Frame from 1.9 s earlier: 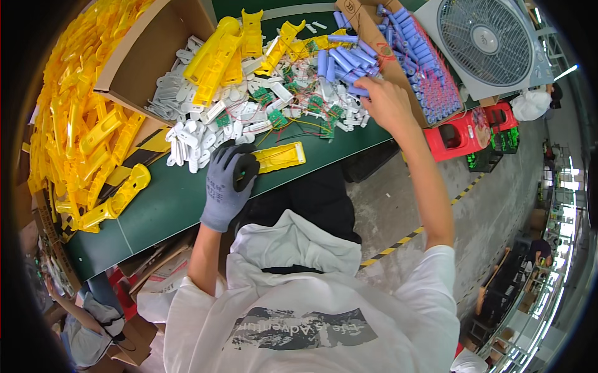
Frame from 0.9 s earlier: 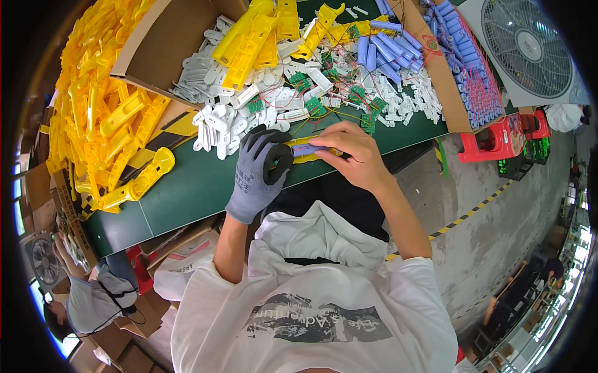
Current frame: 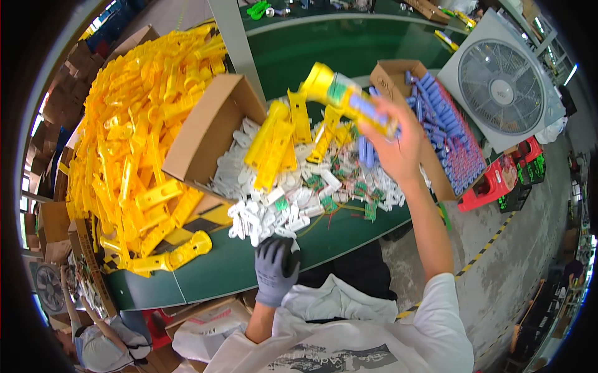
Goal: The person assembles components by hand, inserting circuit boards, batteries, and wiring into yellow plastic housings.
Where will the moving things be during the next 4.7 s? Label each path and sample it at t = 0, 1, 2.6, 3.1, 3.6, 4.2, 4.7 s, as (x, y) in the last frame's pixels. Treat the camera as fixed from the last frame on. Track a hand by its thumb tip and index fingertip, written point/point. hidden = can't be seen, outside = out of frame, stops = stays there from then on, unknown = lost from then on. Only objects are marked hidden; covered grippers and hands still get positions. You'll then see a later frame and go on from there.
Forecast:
yellow plastic housing: (348, 98) (336, 49) stops
purple cylindrical battery: (367, 109) (338, 49) stops
yellow plastic housing: (274, 155) (274, 155) (269, 149) (271, 148) (260, 228) (284, 236) (267, 236)
left hand: (293, 260)/(289, 242) (299, 254)/(293, 242) (275, 171)/(261, 165) (276, 175)/(267, 172) (284, 246)/(275, 246) (288, 256)/(257, 232) (269, 254)/(260, 227)
right hand: (364, 124)/(379, 113) (464, 220)/(375, 205) unknown

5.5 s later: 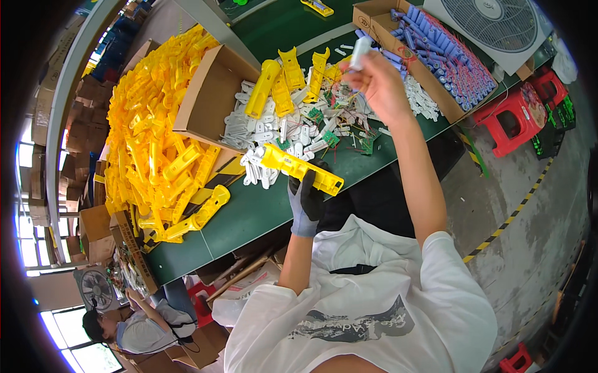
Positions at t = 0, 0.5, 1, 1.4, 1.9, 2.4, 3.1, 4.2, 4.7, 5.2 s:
yellow plastic housing: (302, 169) (262, 173) (277, 168) (265, 162) (239, 111) (213, 97) (222, 77) (259, 65) (236, 68) (283, 80)
white plastic end cap: (360, 53) (317, 165) (328, 160) hidden hidden hidden hidden hidden hidden hidden
green circuit board with yellow wires: (331, 139) (331, 139) (331, 139) (331, 139) (347, 165) (336, 147) (343, 133) (332, 163) (327, 149) (339, 144)
left hand: (311, 174)/(307, 161) (277, 170)/(267, 165) (290, 168)/(290, 151) (284, 160)/(267, 150) (262, 117)/(236, 100) (240, 98)/(221, 80) (241, 75)/(229, 66) (273, 73)/(267, 63) (261, 80)/(242, 63) (297, 111)/(277, 54)
right hand: (374, 56)/(364, 53) (332, 170)/(332, 165) (322, 169)/(330, 146) (330, 168)/(339, 163) (345, 176)/(342, 149) (339, 109)/(342, 84) (337, 149)/(338, 111) (329, 171)/(331, 123) (328, 160)/(340, 105) (365, 126)/(356, 117)

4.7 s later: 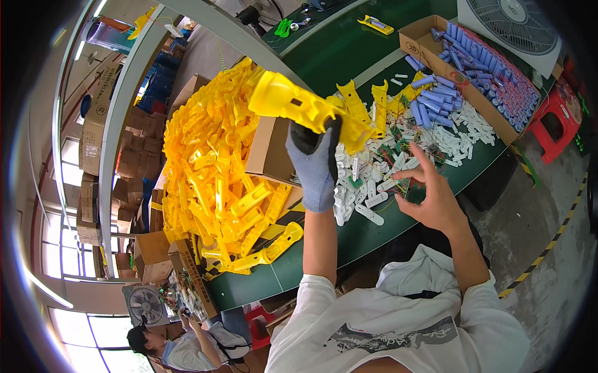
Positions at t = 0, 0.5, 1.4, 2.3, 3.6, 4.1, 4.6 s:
yellow plastic housing: (308, 110) (357, 121) (395, 185) (399, 190) (387, 202) (369, 220) (371, 217)
green circuit board with red and black wires: hidden (427, 158) (398, 175) (399, 179) (385, 193) (353, 211) (351, 222)
left hand: (335, 122)/(313, 105) (373, 151)/(347, 95) (380, 181)/(379, 161) (392, 184)/(386, 168) (382, 202)/(363, 181) (351, 221)/(343, 206) (367, 235)/(354, 220)
right hand: (402, 197)/(412, 144) (436, 163)/(426, 153) (402, 173)/(408, 173) (419, 173)/(423, 180) (413, 199)/(421, 198) (397, 202)/(396, 172) (391, 223)/(379, 200)

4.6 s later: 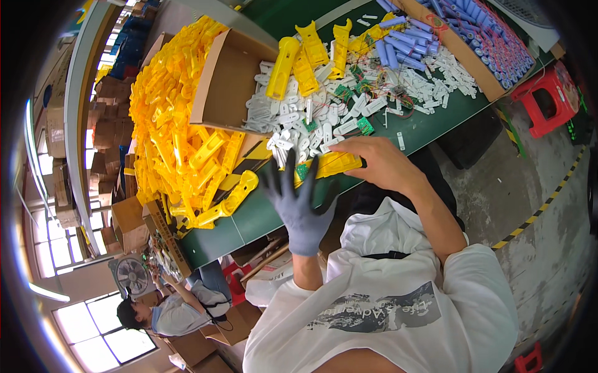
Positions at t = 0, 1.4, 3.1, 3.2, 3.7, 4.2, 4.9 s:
yellow plastic housing: (324, 166) (349, 172) (348, 171) (354, 164) (350, 174) (344, 174) (316, 187)
green circuit board with red and black wires: (303, 171) (327, 186) (327, 184) (334, 180) (334, 179) (333, 179) (308, 178)
purple cylindrical battery: hidden hidden (397, 22) (416, 56) (358, 170) (359, 166) (322, 202)
left hand: (322, 185)/(303, 169) (337, 181)/(335, 175) (337, 183)/(332, 178) (342, 177)/(337, 171) (341, 184)/(338, 178) (321, 194)/(301, 180) (318, 190)/(290, 176)
right hand: (348, 172)/(334, 147) (385, 158)/(386, 153) (405, 35)/(408, 35) (416, 55)/(412, 50) (369, 170)/(364, 162) (371, 176)/(354, 167) (355, 149)/(349, 140)

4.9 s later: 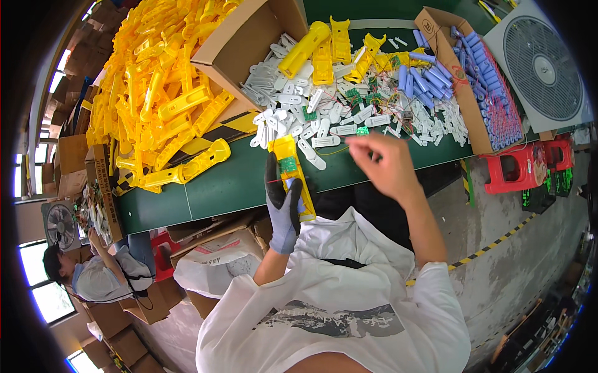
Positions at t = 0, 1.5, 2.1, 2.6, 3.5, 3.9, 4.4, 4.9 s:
yellow plastic housing: (293, 177) (315, 161) (315, 161) (316, 161) (314, 159) (318, 160) (403, 76) outside
green circuit board with red and black wires: (289, 165) (316, 147) (314, 149) (315, 150) (312, 151) (312, 151) hidden hidden
left hand: (296, 181)/(269, 157) (318, 154)/(314, 140) (315, 155)/(312, 141) (314, 153)/(312, 142) (311, 159)/(309, 146) (310, 159)/(309, 145) (369, 55)/(367, 42) outside
right hand: (353, 153)/(350, 143) (338, 151)/(342, 146) (328, 154)/(330, 138) (323, 163)/(325, 143) (323, 163)/(319, 142) (324, 165)/(324, 142) (398, 143)/(401, 124) (403, 189)/(406, 190)

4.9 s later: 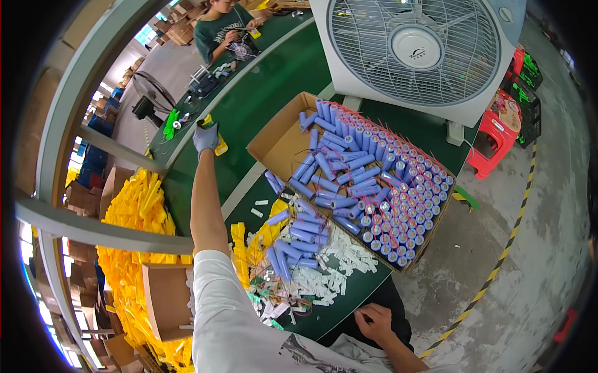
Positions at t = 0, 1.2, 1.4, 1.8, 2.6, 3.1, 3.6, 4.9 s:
yellow plastic housing: (239, 244) (197, 326) (292, 344) (301, 327) (292, 332) (244, 319) (253, 316) (219, 326)
white plastic end cap: hidden hidden hidden hidden (274, 258) (299, 332) (293, 329) hidden
left hand: (218, 123)/(202, 121) (214, 273)/(168, 261) (294, 331)/(238, 329) (321, 341)/(307, 328) (295, 340)/(296, 325) (258, 319)/(246, 303) (273, 313)/(251, 309) (239, 299)/(223, 289)
right hand: (356, 313)/(358, 313) (366, 312)/(367, 296) (321, 349)/(315, 327) (328, 326)/(327, 336) (277, 267)/(280, 262) (307, 334)/(300, 323) (300, 333)/(298, 325) (297, 350)/(288, 330)

